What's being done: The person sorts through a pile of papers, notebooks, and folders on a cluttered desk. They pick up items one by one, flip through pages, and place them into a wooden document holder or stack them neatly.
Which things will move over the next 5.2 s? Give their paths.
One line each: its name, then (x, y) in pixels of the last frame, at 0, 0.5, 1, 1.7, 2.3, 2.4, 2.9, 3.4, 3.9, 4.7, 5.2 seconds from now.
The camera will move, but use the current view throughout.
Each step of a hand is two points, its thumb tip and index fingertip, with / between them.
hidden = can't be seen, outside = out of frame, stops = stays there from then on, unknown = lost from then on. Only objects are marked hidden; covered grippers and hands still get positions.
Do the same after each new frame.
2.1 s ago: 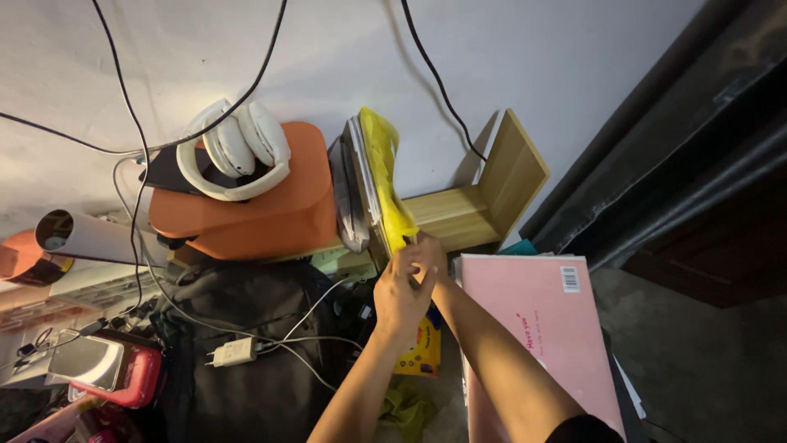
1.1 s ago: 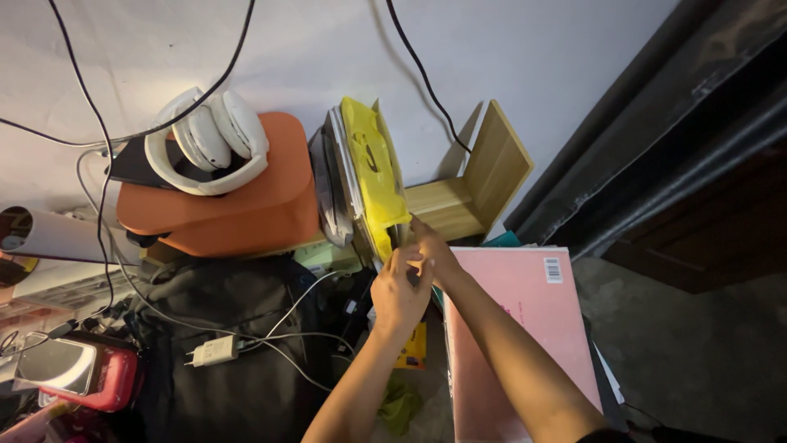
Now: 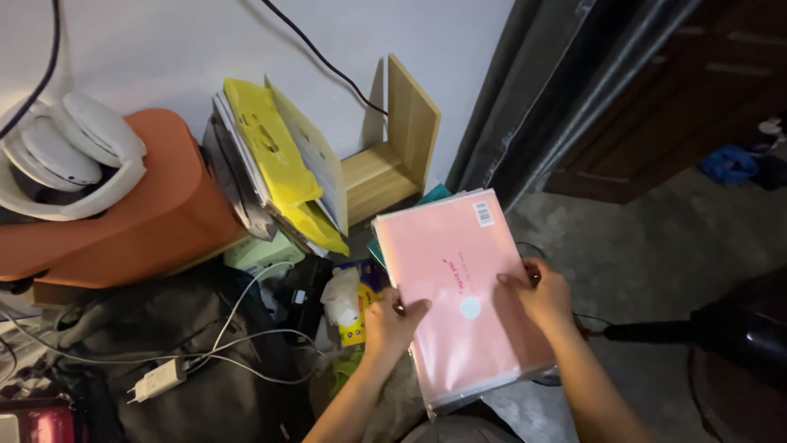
pink floral snap folder: (461, 293) (474, 277) (479, 228) (495, 303) (477, 293) (476, 296) (470, 293) (467, 289) (465, 293) (467, 300) (467, 299)
left hand: (427, 303)/(406, 308) (438, 297)/(416, 272) (429, 265)/(407, 262) (430, 277)/(429, 282) (438, 317)/(421, 311) (441, 327)/(419, 317) (454, 320)/(462, 307) (426, 353)/(428, 362) (398, 368)/(406, 385) (415, 384)/(414, 390) (411, 378)/(410, 387)
right hand: (503, 276)/(521, 264) (508, 282)/(525, 264) (533, 242)/(548, 219) (533, 290)/(547, 244) (516, 267)/(515, 232) (502, 257)/(504, 228) (485, 287)/(486, 272) (468, 329)/(477, 284) (454, 356)/(464, 314) (485, 324)/(480, 321) (484, 326)/(480, 324)

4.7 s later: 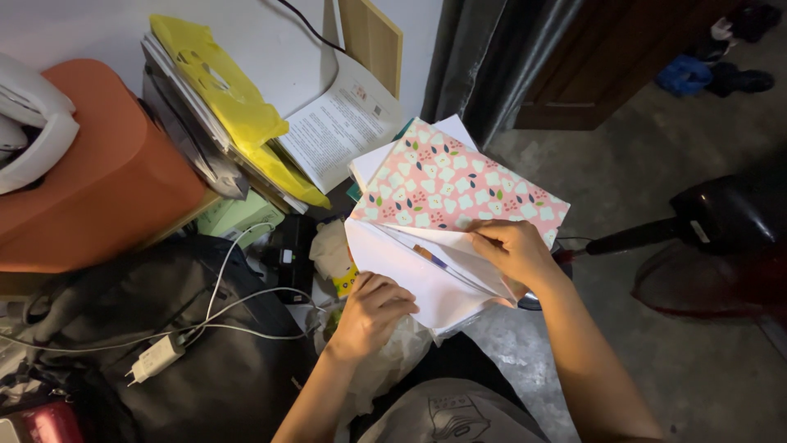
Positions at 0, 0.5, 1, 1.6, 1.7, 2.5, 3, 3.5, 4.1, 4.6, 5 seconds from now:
yellow plastic bag with documents: (228, 101) (228, 101) (228, 101) (228, 101) (228, 101) (228, 101) (228, 101) (228, 101) (228, 101) (224, 89) (221, 74)
printed letterhead sheet: (339, 123) (339, 123) (339, 123) (339, 123) (339, 123) (339, 123) (339, 123) (339, 123) (321, 112) (262, 82) (269, 98)
left hand: (414, 303)/(414, 310) (409, 300)/(410, 309) (405, 295)/(408, 301) (447, 227)/(446, 230) (443, 227)/(445, 229) (434, 211)/(440, 213) (439, 219)/(442, 207) (423, 195)/(409, 184) (363, 155)/(351, 147) (323, 143)/(309, 155) (301, 142)/(297, 159)
right hand: (474, 240)/(469, 238) (472, 241)/(469, 241) (463, 261)/(466, 253) (492, 235)/(475, 239) (491, 234)/(475, 236) (488, 228)/(476, 234) (485, 232)/(476, 234) (434, 130)/(439, 123) (375, 116)/(378, 119) (300, 122)/(297, 116) (428, 165)/(432, 125)

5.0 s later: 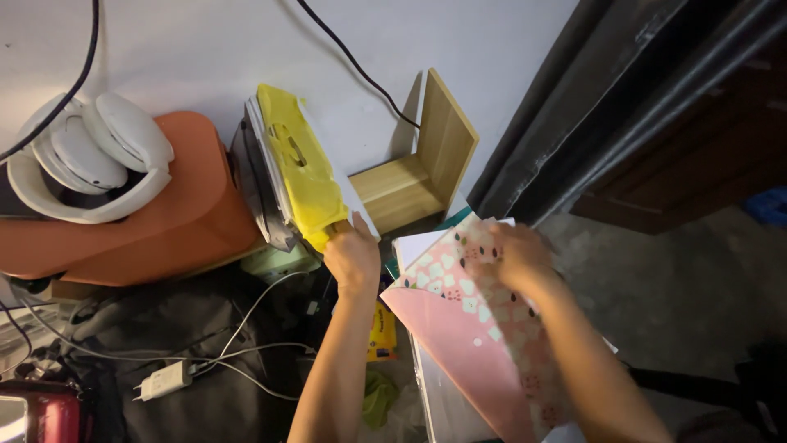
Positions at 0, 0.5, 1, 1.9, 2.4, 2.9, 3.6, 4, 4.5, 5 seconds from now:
pink floral snap folder: (486, 330) (491, 333) (492, 283) (335, 138) (309, 175) (315, 180) (311, 175) (312, 180) (323, 184) (317, 182)
plastic-wrapped white paper pack: (445, 400) (445, 400) (445, 400) (445, 400) (445, 400) (445, 400) (445, 400) (445, 400) (445, 400) (471, 328)
yellow plastic bag with documents: (303, 169) (296, 170) (300, 171) (298, 178) (288, 184) (277, 195) (294, 173) (292, 182) (293, 199) (293, 199)
left hand: (358, 217)/(349, 231) (341, 221)/(332, 235) (340, 223)/(332, 235) (338, 223)/(334, 235) (340, 231)/(335, 240) (318, 253)/(299, 258) (343, 233)/(334, 237) (340, 237)/(330, 244) (368, 280)/(353, 287) (433, 347)/(412, 343)
right hand: (476, 271)/(490, 230) (502, 303)/(518, 262) (534, 251)/(532, 226) (364, 199)/(372, 207) (326, 228)/(333, 215) (351, 249)/(333, 206) (331, 225)/(333, 210) (340, 250)/(333, 212) (372, 270)/(375, 227) (511, 315)/(531, 295)

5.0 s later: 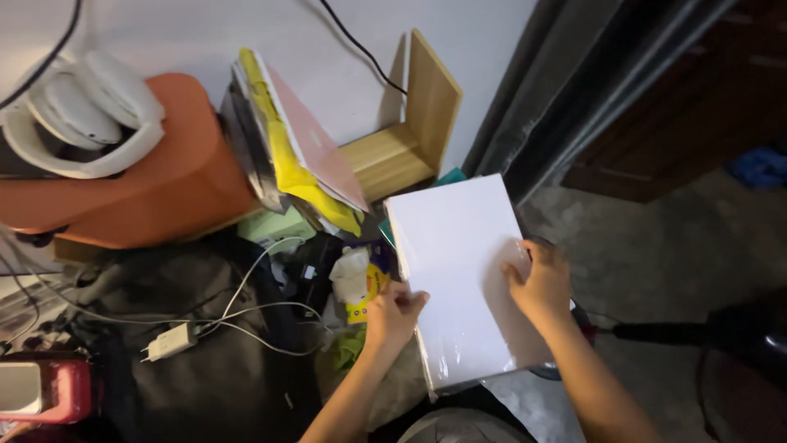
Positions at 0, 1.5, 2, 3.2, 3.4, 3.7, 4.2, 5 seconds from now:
plastic-wrapped white paper pack: (465, 281) (473, 134) (372, 83) (309, 125) (309, 127) (317, 141) (317, 143) (309, 139)
left hand: (428, 298)/(409, 297) (376, 222)/(367, 209) (359, 234)/(349, 226) (352, 218)/(346, 225) (341, 222)/(333, 238) (341, 224)/(328, 229) (346, 215)/(337, 219) (343, 228)/(338, 238)
right hand: (503, 267)/(521, 246) (478, 167)/(496, 183) (375, 137)/(392, 152) (335, 176)/(335, 168) (330, 183)/(333, 164) (359, 222)/(346, 165) (351, 228)/(340, 159) (358, 228)/(341, 168)

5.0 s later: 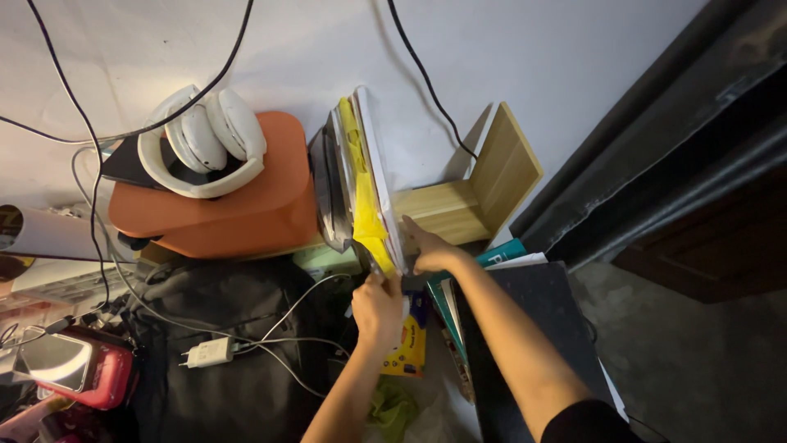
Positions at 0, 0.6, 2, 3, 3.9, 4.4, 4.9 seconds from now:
large dark gray hardcover book: (541, 342) (527, 364) (538, 357) (515, 284) (446, 183) (411, 182) (396, 184)
yellow plastic bag with documents: (365, 193) (369, 207) (369, 207) (369, 207) (369, 207) (365, 210) (355, 204)
left hand: (395, 276)/(388, 284) (493, 390)/(467, 380) (474, 382)/(455, 374) (433, 272)/(425, 263) (447, 263)/(428, 244) (435, 249)/(430, 248) (417, 254)/(414, 255)
right hand: (411, 280)/(405, 217) (533, 300)/(541, 284) (590, 354)/(592, 343) (546, 289)/(556, 274) (442, 227)/(463, 223) (410, 218)/(422, 214) (402, 246)/(411, 218)

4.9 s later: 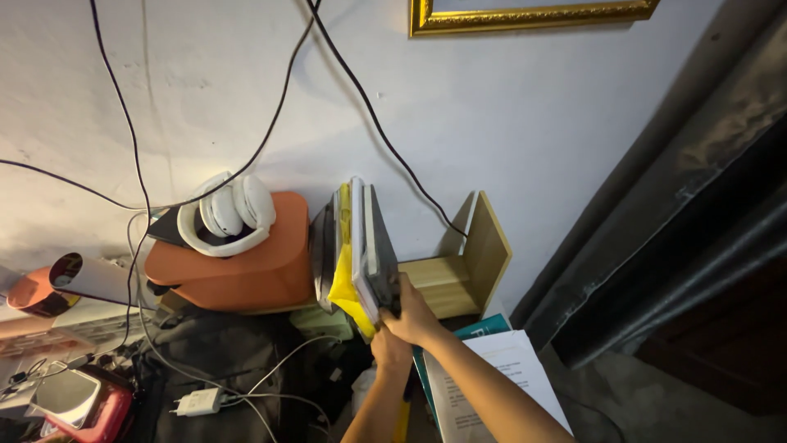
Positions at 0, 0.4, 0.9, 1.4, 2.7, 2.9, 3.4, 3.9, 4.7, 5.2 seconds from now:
stack of printed white papers: (498, 394) (498, 394) (499, 423) (506, 429) (525, 435) (555, 441) (528, 425) (498, 407) (513, 382) (499, 366)
left hand: (404, 321)/(403, 323) (403, 324)/(402, 328) (424, 387)/(417, 384) outside (470, 436)/(450, 393) (460, 430)/(431, 395) (450, 412)/(430, 389) (449, 392)/(443, 392) (458, 377)/(446, 362) (450, 384)/(435, 402)
right hand: (382, 309)/(392, 284) (389, 313)/(396, 290) (491, 349)/(492, 335) (547, 408)/(561, 398) (570, 425)/(586, 425) (602, 435)/(615, 428) (568, 413)/(581, 407) (538, 402)/(547, 383) (526, 395)/(540, 369) (512, 366)/(534, 340)

